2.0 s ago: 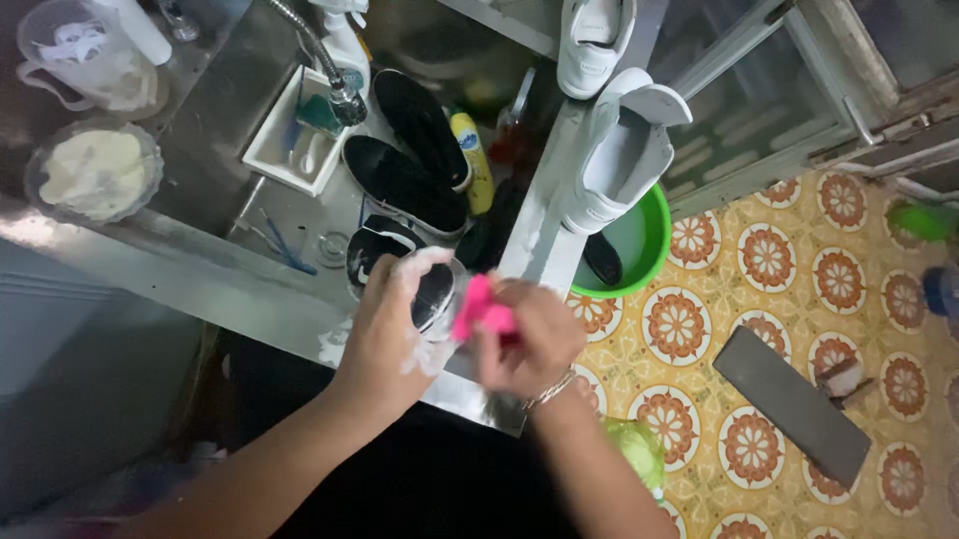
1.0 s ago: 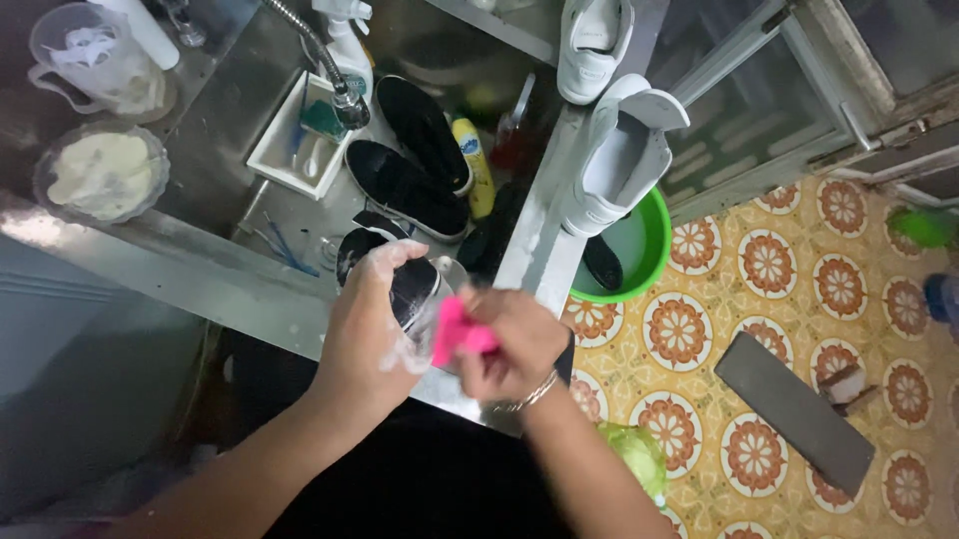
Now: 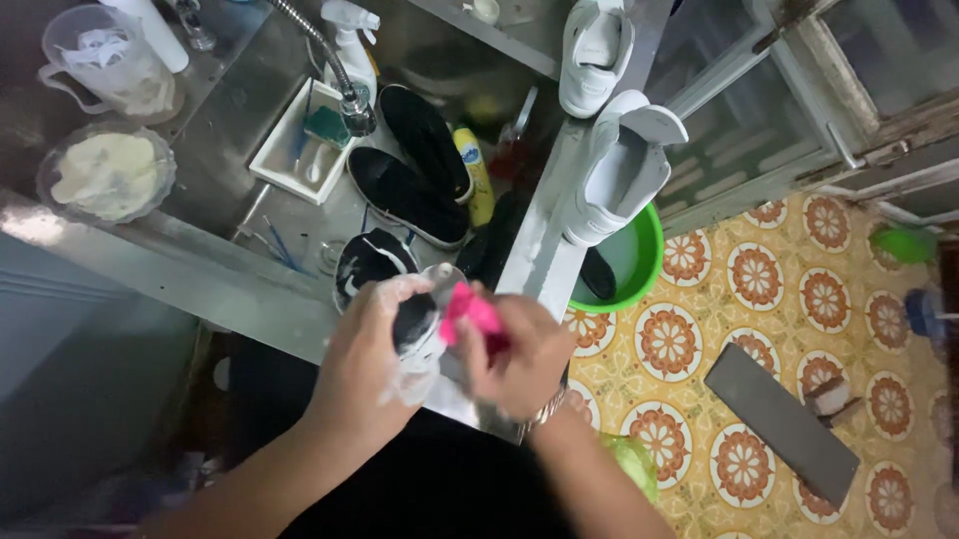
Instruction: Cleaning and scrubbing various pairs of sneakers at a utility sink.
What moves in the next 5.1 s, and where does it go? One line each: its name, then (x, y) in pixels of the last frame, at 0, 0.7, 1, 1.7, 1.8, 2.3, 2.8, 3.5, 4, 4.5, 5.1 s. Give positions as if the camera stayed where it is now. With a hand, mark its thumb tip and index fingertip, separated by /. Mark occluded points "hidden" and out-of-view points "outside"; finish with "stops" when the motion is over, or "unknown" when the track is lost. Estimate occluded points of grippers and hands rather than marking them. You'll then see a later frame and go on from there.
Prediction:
black sneaker with white side stripe: (393, 284) (281, 324) (269, 309) (296, 313) (302, 309) (290, 310) (308, 349) (305, 328) (408, 231) (480, 161) (493, 148)
pink scrub brush: (470, 316) (384, 327) (322, 381) (379, 321) (330, 402) (357, 343) (385, 316) (440, 260) (455, 227) (517, 183) (526, 181)
flexible metal faucet: (328, 60) (328, 60) (328, 60) (328, 60) (328, 60) (328, 60) (328, 60) (328, 60) (328, 60) (328, 60) (288, 80)
left hand: (430, 356)/(418, 283) (296, 388)/(218, 329) (280, 398)/(251, 330) (312, 390)/(279, 336) (332, 382)/(277, 332) (311, 392)/(271, 336) (304, 435)/(279, 376) (313, 406)/(242, 343) (412, 309)/(396, 285) (303, 37)/outside (403, 181)/(407, 186)
right hand: (465, 319)/(483, 311) (370, 361)/(375, 306) (309, 421)/(310, 363) (369, 350)/(370, 324) (332, 437)/(317, 388) (347, 378)/(348, 339) (369, 345)/(374, 319) (426, 275)/(447, 225) (434, 216)/(420, 216) (468, 182)/(524, 168) (476, 173)/(535, 159)

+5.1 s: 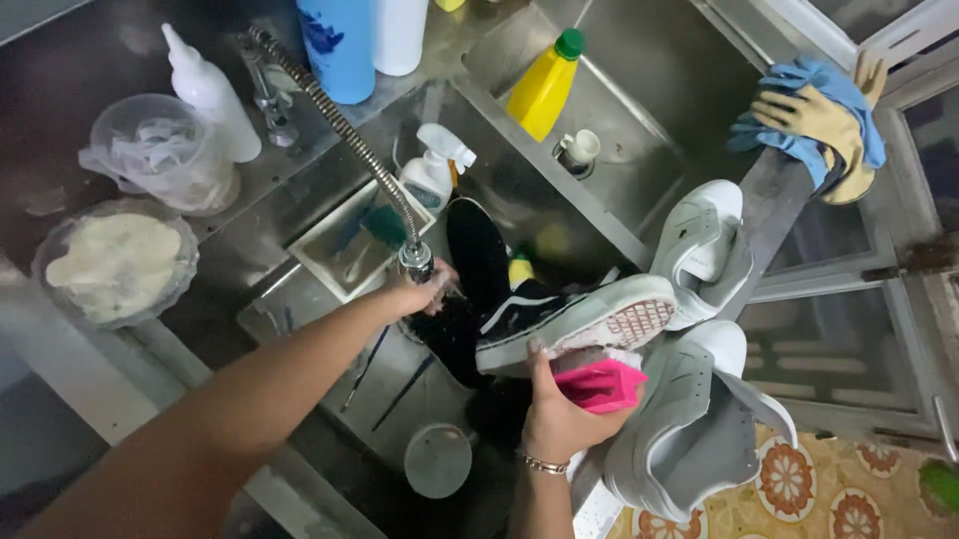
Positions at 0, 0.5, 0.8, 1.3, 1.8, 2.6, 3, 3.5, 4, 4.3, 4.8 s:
black sneaker with white side stripe: (569, 323) (527, 331) (451, 347) (453, 337) (454, 357) (428, 366) (423, 386) (424, 387) (448, 334) (473, 308) (489, 336)
pink scrub brush: (599, 383) (577, 373) (508, 361) (506, 358) (519, 375) (486, 383) (480, 397) (479, 405) (504, 355) (524, 337) (550, 358)
flexible metal faucet: (360, 150) (361, 162) (352, 173) (363, 189) (377, 192) (373, 203) (375, 216) (378, 229) (379, 233) (359, 239) (377, 213)
left hand: (449, 280)/(452, 285) (384, 225)/(429, 246) (393, 252)/(436, 278) (420, 259)/(442, 281) (435, 285)/(447, 280) (441, 275)/(452, 269) (422, 260)/(444, 268) (424, 278)/(432, 253) (386, 262)/(417, 261) (375, 258)/(420, 260) (409, 274)/(428, 256)
right hand: (539, 348)/(618, 357) (520, 349)/(578, 343) (455, 347)/(498, 320) (487, 338)/(488, 320) (496, 360)/(498, 348) (451, 382)/(472, 365) (445, 393)/(460, 382) (438, 398)/(463, 382) (468, 345)/(489, 332) (501, 323)/(503, 316) (541, 344)/(536, 321)

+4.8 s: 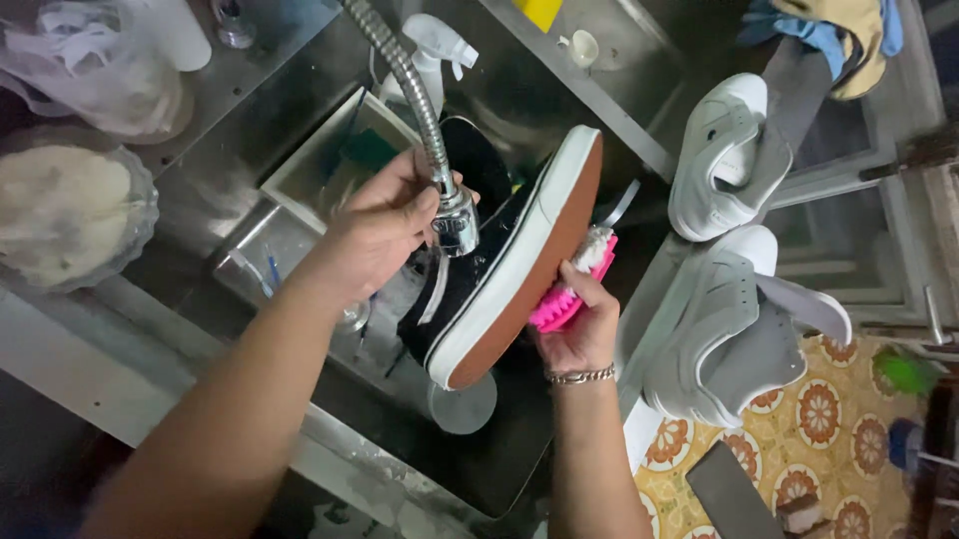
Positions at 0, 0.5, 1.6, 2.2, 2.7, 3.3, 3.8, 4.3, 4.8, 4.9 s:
black sneaker with white side stripe: (509, 262) (538, 292) (495, 325) (358, 504) outside (493, 478) (398, 436) (393, 495) stops
pink scrub brush: (577, 280) (595, 322) hidden (461, 343) (487, 392) (530, 478) (502, 507) outside (493, 523) (483, 529)
flexible metal faucet: (420, 108) (380, 103) (386, 358) stops
left hand: (431, 195)/(448, 174) (377, 131)/(428, 144) (348, 381)/(393, 322) outside/(371, 520) outside (495, 399)/(514, 358) (347, 351)/(344, 332) outside/(442, 499) outside/(422, 507) outside/(427, 500)
right hand: (568, 266)/(559, 242) (601, 306)/(581, 271) (534, 328)/(509, 300) (433, 375)/(496, 320) (464, 397)/(477, 367) (542, 477)/(532, 427) (491, 526)/(477, 452) outside/(438, 507) outside/(493, 508) outside/(483, 522)

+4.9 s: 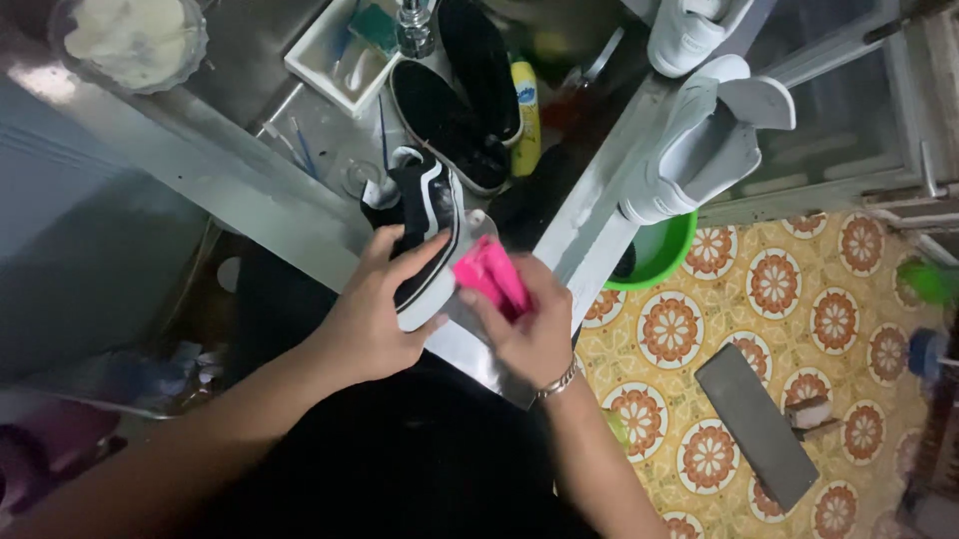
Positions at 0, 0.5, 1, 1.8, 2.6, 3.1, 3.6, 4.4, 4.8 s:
pink scrub brush: (493, 277) (505, 264) (448, 321) (505, 272) (488, 284) (440, 326) (504, 263) (460, 318) (499, 258)
left hand: (424, 317)/(447, 232) (428, 329)/(449, 238) (428, 324)/(451, 240) (423, 334)/(453, 249) (416, 334)/(448, 250) (421, 328)/(438, 245) (407, 339)/(448, 259) (412, 316)/(433, 240) (402, 322)/(432, 243)
right hand: (466, 295)/(493, 274) (481, 284)/(494, 269) (431, 348)/(443, 300) (478, 290)/(490, 274) (471, 314)/(485, 293) (421, 356)/(428, 301) (482, 280)/(493, 266) (440, 345)/(446, 302) (476, 278)/(488, 265)

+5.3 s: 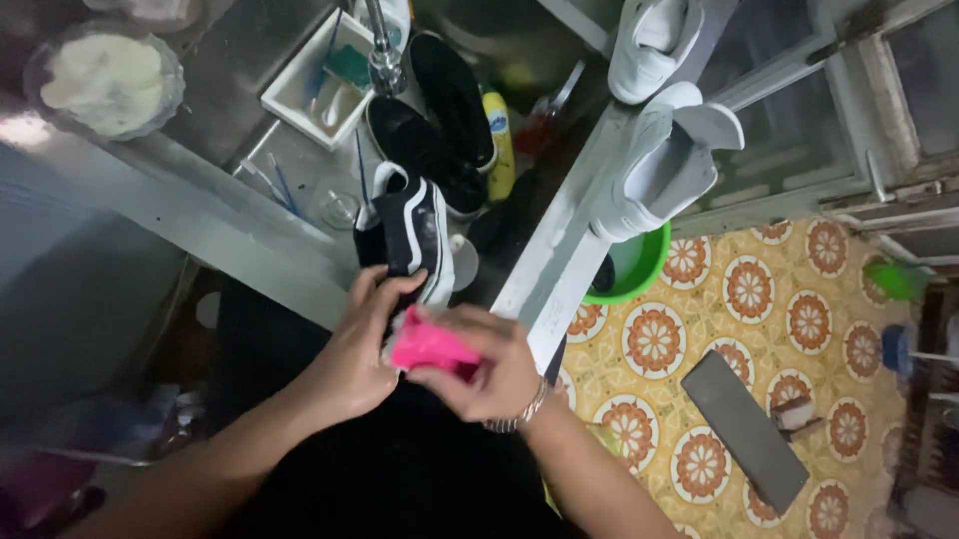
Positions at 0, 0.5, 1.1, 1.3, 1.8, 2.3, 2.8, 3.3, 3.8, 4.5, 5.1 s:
black sneaker with white side stripe: (408, 247) (420, 270) (480, 291) (485, 295) (463, 280) (454, 280) (472, 282) (461, 258) (457, 267) (467, 288) (332, 300)
pink scrub brush: (433, 346) (562, 314) (600, 304) (625, 306) (622, 293) (549, 328) (596, 288) (538, 279) (528, 280) (600, 292) (456, 231)
left hand: (418, 355)/(417, 275) (454, 314)/(428, 277) (575, 348)/(560, 307) (582, 353)/(576, 307) (581, 332)/(566, 310) (579, 357)/(555, 332) (571, 321)/(565, 272) (549, 323)/(524, 305) (530, 321)/(523, 290) (412, 340)/(432, 234) (327, 349)/(280, 288)
right hand: (414, 375)/(421, 332) (569, 321)/(560, 279) (646, 314)/(605, 277) (668, 314)/(625, 290) (624, 294)/(646, 274) (556, 352)/(597, 309) (617, 285)/(636, 270) (558, 287)/(600, 259) (559, 287)/(577, 275) (645, 274)/(610, 278) (442, 238)/(462, 217)

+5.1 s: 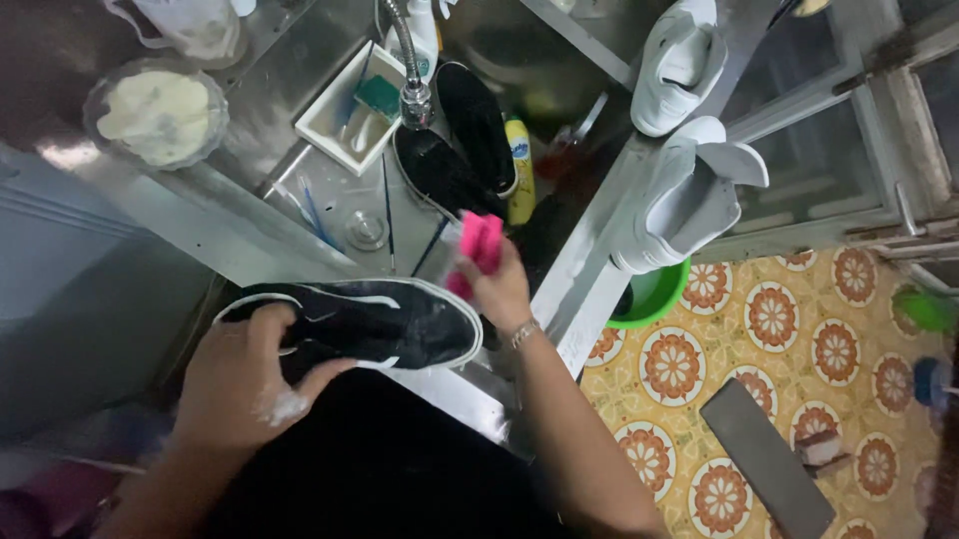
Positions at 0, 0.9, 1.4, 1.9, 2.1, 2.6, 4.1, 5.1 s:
black sneaker with white side stripe: (352, 323) (326, 324) (348, 310) (386, 324) (387, 319) (383, 320) (383, 321) (394, 319)
pink scrub brush: (475, 252) (331, 188) stops
white brush with orange handle: hidden hidden hidden (532, 268) (530, 295) (470, 322) (441, 317) (493, 315)
left hand: (345, 372)/(302, 311) (289, 375)/(253, 383) (303, 307)/(307, 345) (351, 408)/(366, 394) (401, 362)/(419, 345) (422, 317)/(443, 298) (403, 326)/(425, 306) (409, 339)/(426, 312)
right hand: (461, 260)/(481, 238) (468, 279)/(477, 260) (458, 296)/(468, 297) (547, 289)/(536, 285) (540, 324)/(531, 307) (469, 333)/(475, 306) (448, 322)/(458, 305) (493, 314)/(505, 300)

